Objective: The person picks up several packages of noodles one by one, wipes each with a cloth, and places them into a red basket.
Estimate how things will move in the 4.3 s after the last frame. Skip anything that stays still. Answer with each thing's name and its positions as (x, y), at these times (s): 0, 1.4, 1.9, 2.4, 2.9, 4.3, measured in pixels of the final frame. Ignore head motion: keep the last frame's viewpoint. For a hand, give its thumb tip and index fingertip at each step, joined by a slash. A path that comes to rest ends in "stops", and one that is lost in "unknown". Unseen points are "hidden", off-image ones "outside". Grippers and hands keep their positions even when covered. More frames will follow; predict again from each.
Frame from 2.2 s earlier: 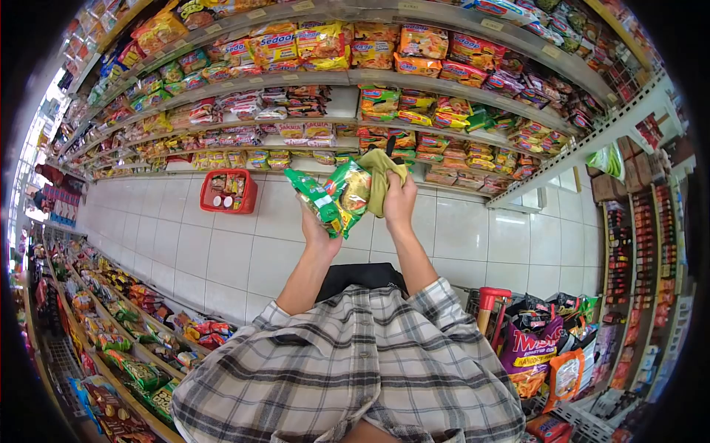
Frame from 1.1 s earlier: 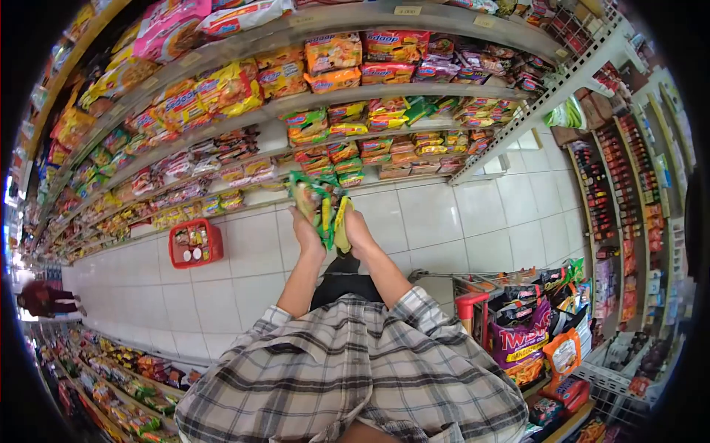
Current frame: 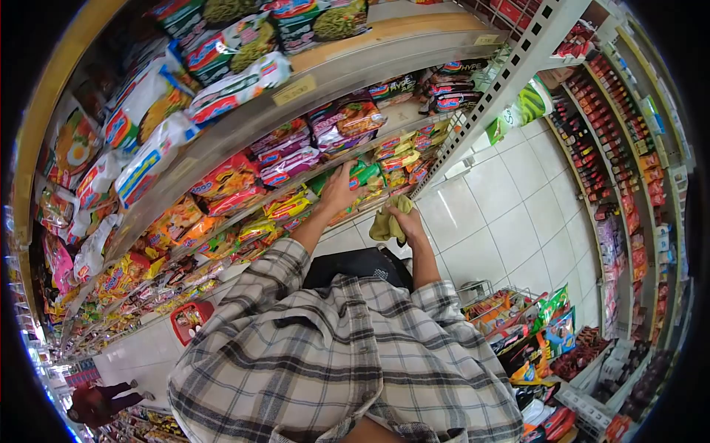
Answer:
olive-green cloth with black trim: (389, 220) (419, 243) (418, 245) (405, 258) (320, 336) (235, 392)
left hand: (367, 190)/(354, 164) (352, 184)/(349, 171) (362, 178)/(340, 174) (354, 191)/(340, 179) (275, 312)/(274, 312) (202, 370)/(205, 369)
right hand: (388, 206)/(389, 204) (415, 233)/(416, 234) (417, 234)/(417, 235) (406, 246)/(406, 249) (329, 330)/(330, 326) (232, 391)/(237, 386)

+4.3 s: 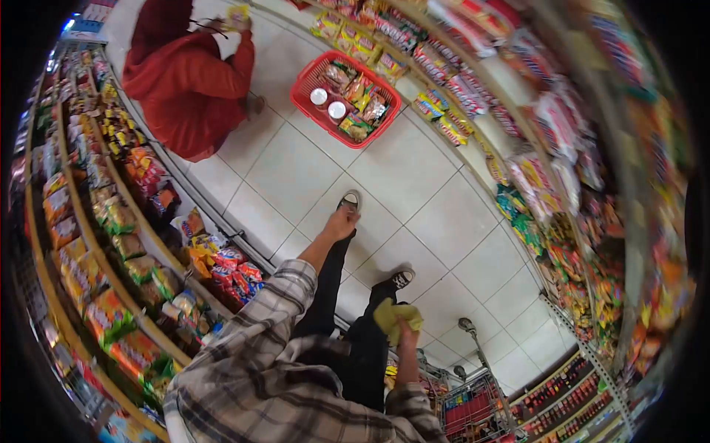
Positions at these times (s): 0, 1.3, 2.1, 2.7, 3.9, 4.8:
olive-green cloth with black trim: (396, 319) (347, 275) (485, 382) outside (579, 417) (595, 437)
green noodle packet: (356, 127) (357, 111) (441, 411) outside (578, 416) (576, 433)
dark green and white Indomie packet: hidden hidden (476, 368) hidden hidden (583, 419)
left hand: (360, 216)/(355, 213) (356, 123)/(340, 110) (435, 381)/(440, 339) (497, 426)/(508, 413) (577, 414)/(582, 401) (588, 418)/(589, 416)
right hand: (399, 318)/(404, 313) (346, 273)/(348, 274) (480, 388)/(496, 380) outside (576, 423)/(582, 413) (588, 440)/(595, 438)

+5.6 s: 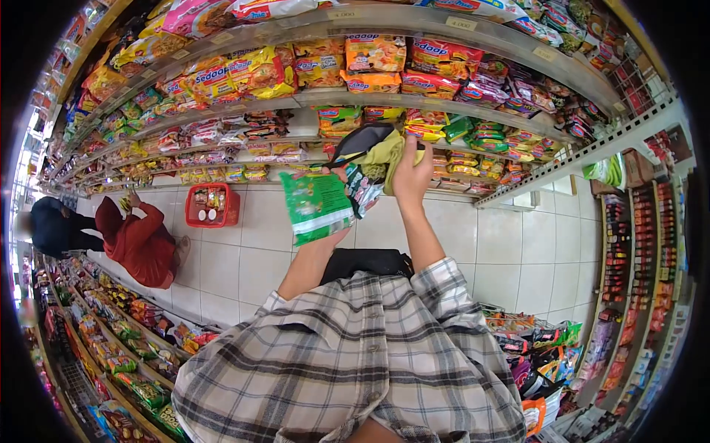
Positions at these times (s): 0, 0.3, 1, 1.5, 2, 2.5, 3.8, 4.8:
olive-green cloth with black trim: (378, 152) (414, 137) (365, 178) (397, 200) (494, 198) (495, 213) hidden hidden
green noodle packet: (317, 205) (323, 196) (324, 148) (381, 170) (494, 166) (497, 194) (484, 149) (482, 135)
dark green and white Indomie packet: (362, 188) (377, 152) (364, 132) (369, 128) (440, 154) (459, 159) (465, 146) (440, 137)
left hand: (324, 173)/(337, 179) (331, 162)/(346, 168) (325, 125)/(337, 134) (366, 126)/(367, 130) (437, 141)/(440, 133) (475, 136)/(464, 130) (482, 125)/(475, 115) (435, 105)/(443, 101)
right hand: (408, 139)/(407, 142) (427, 142)/(422, 142) (382, 152)/(381, 146) (386, 168)/(394, 162) (498, 174)/(503, 172) (505, 197)/(506, 196) (503, 157)/(508, 146) (498, 145)/(504, 137)

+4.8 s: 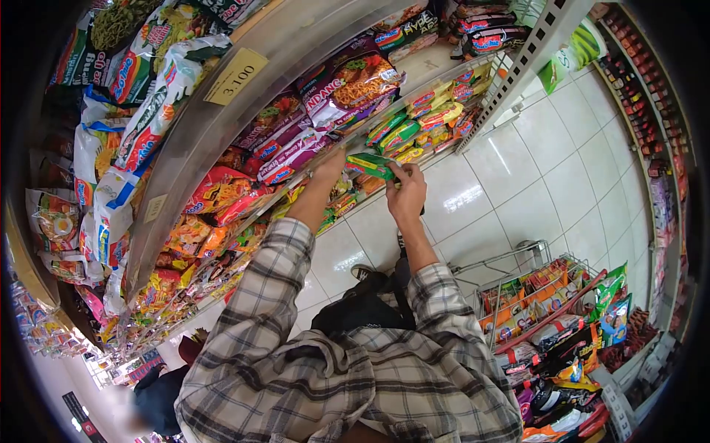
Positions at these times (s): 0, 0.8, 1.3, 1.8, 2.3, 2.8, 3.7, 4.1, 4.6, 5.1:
olive-green cloth with black trim: hidden hidden (350, 193) (354, 201) (354, 303) (306, 390) (265, 417) (302, 412) (345, 429) outside
green noodle packet: (372, 167) (356, 150) (350, 160) stops
dark green and white Indomie packet: (342, 186) (353, 250) (325, 283) (302, 287) (292, 303) (280, 376) (273, 405) (295, 419) (328, 431) (316, 438)
left hand: (311, 157)/(316, 142) (321, 207)/(330, 214) (293, 274)/(317, 272) (282, 293)/(289, 282) (280, 310)/(285, 296) (265, 373)/(274, 364) (265, 409)/(274, 398) (295, 425)/(289, 411) (330, 436)/(320, 425) outside/(305, 432)
right hand: (390, 181)/(391, 163) (350, 164)/(364, 144) (331, 167)/(351, 155) (332, 180)/(339, 160) (325, 283)/(330, 285) (283, 381)/(285, 364) (265, 422)/(263, 413) (287, 406)/(292, 402) (338, 430)/(336, 417) outside/(355, 434)

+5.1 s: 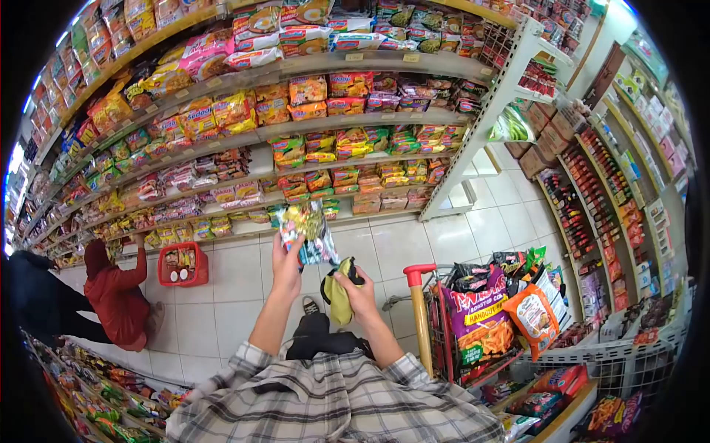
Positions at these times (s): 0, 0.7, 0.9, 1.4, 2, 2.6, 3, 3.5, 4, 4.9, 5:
olive-green cloth with black trim: (339, 292) (383, 197) (396, 192) (416, 178) (418, 184) (425, 183) (425, 199) (335, 211) hidden hidden hidden
dark green and white Indomie packet: (307, 230) (418, 10) (439, 13) (435, 17) (427, 27) (430, 30) hidden hidden hidden hidden hidden
left hand: (301, 237)/(293, 225) (425, 22)/(425, 6) (436, 19)/(443, 10) (433, 34)/(431, 32) (422, 30)/(426, 27) (424, 30)/(427, 28) (423, 47)/(423, 40) (203, 229)/(204, 225) (158, 272)/(159, 272) (167, 256)/(168, 265) (164, 254)/(166, 262)
right hand: (337, 274)/(340, 268) (393, 181)/(394, 183) (406, 178)/(407, 180) (425, 164)/(423, 167) (426, 170)/(423, 173) (433, 168)/(430, 171) (434, 181)/(433, 188) (334, 185)/(338, 192) (236, 269)/(244, 273) (190, 291)/(195, 292) (188, 291)/(193, 293)

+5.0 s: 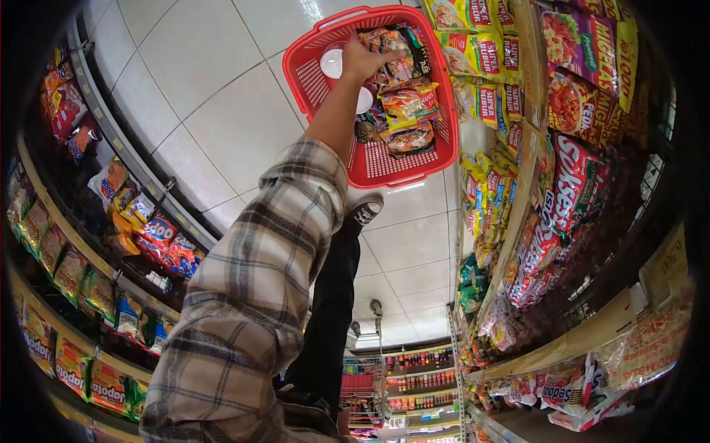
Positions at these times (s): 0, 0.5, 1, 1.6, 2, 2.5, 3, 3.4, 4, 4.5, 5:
black Hype noodle packets: (396, 55) (373, 90) outside outside outside outside outside outside outside outside (438, 439)
left hand: (403, 55)/(371, 39) (376, 101)/(331, 52) outside outside outside outside outside outside outside outside outside
right hand: (333, 391)/(335, 396) (341, 392)/(343, 392) outside outside outside outside outside outside outside outside outside

